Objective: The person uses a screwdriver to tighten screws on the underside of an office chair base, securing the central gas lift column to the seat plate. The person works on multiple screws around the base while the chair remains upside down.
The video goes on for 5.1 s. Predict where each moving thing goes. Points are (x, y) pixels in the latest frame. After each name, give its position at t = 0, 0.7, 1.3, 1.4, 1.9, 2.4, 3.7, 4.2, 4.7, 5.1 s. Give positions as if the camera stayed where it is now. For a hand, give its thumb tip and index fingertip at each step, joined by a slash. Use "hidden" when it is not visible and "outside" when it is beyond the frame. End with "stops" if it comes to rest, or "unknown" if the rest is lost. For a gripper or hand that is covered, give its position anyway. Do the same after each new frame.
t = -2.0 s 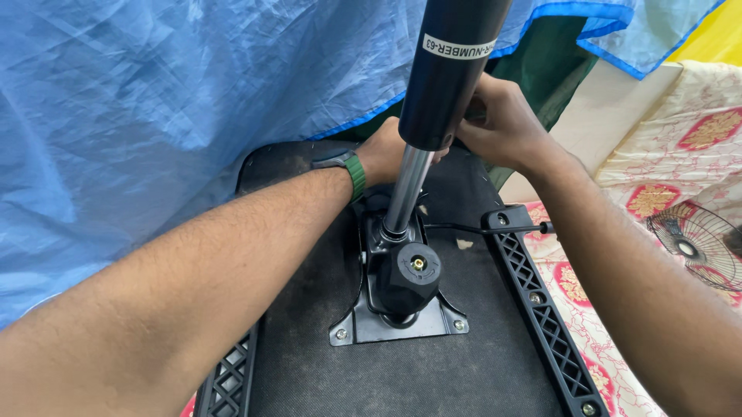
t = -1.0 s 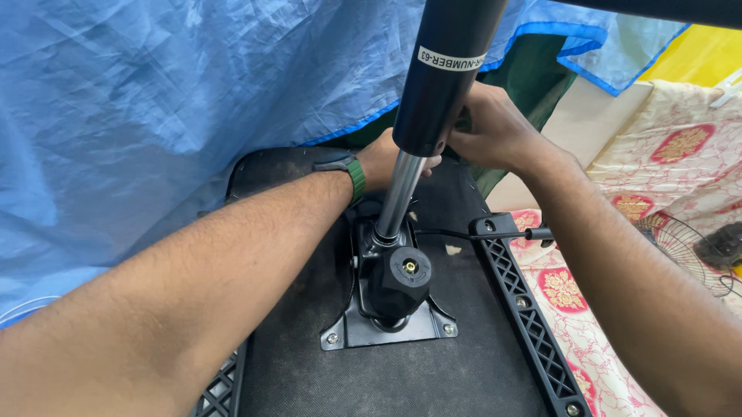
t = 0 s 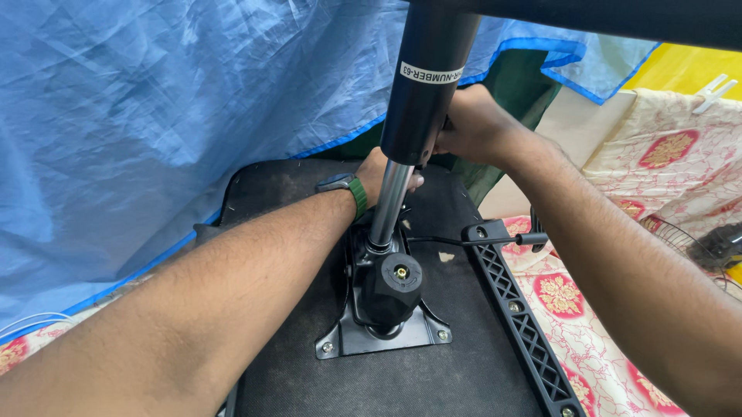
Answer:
left hand: (418, 182)/(410, 183) (382, 155)/(412, 213) (379, 154)/(395, 209) (380, 154)/(401, 208) (398, 202)/(395, 198) (404, 195)/(398, 211) (402, 191)/(405, 206) (408, 207)/(404, 206) (406, 194)/(407, 203) (407, 195)/(406, 202)
right hand: (426, 143)/(420, 122) (432, 149)/(420, 138) (416, 142)/(411, 131) (419, 144)/(414, 131) (425, 154)/(414, 142) (421, 161)/(413, 147) (419, 155)/(406, 134) (421, 154)/(422, 153) (434, 150)/(436, 152) (430, 160)/(417, 142)

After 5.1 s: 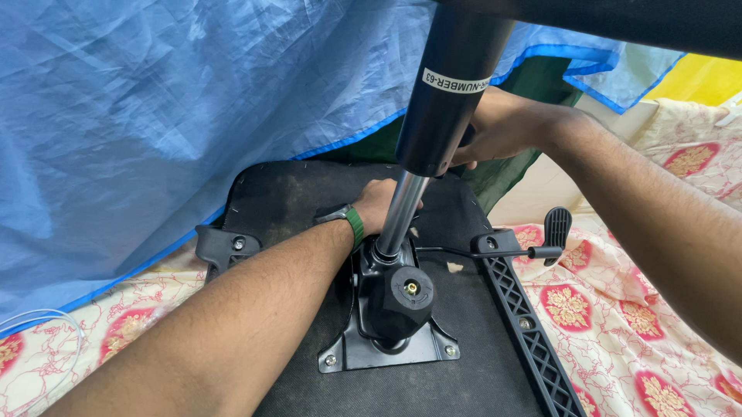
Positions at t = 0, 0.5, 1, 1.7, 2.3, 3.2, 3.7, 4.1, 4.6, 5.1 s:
black-handled screwdriver: (465, 138) hidden hidden hidden (450, 172) (488, 236) (477, 311) (481, 327) (479, 313) (447, 314)
left hand: (415, 200)/(413, 208) (414, 198)/(415, 206) (412, 199)/(410, 212) (409, 201)/(405, 214) (316, 206)/(326, 195) (312, 273)/(312, 250) (327, 329)/(324, 301) (352, 352)/(350, 323) (372, 362)/(358, 323) (399, 318)/(396, 290)
right hand: (442, 167)/(428, 148) (429, 157)/(425, 147) (449, 150)/(432, 137) (437, 158)/(428, 145) (450, 152)/(465, 161) (529, 249)/(500, 251) (478, 337)/(460, 314) (480, 317)/(455, 332) (488, 296)/(442, 308) (454, 333)/(450, 284)

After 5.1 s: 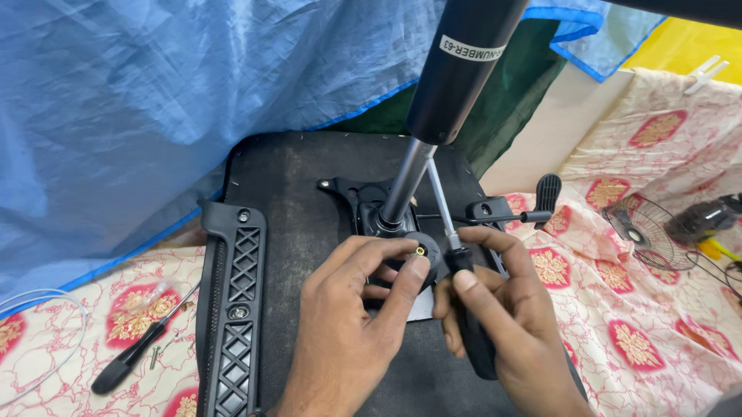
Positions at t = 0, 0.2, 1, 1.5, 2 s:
black-handled screwdriver: (460, 266) (436, 273) (335, 336) (115, 342) (156, 364)
left hand: (422, 265)/(416, 243) (442, 269)/(435, 260) (325, 296)/(347, 308) (116, 314)/(120, 321) (171, 337)/(162, 339)
right hand: (468, 282)/(461, 240) (432, 306)/(442, 253) (352, 380)/(359, 311) (374, 408)/(367, 368) outside/(389, 408)

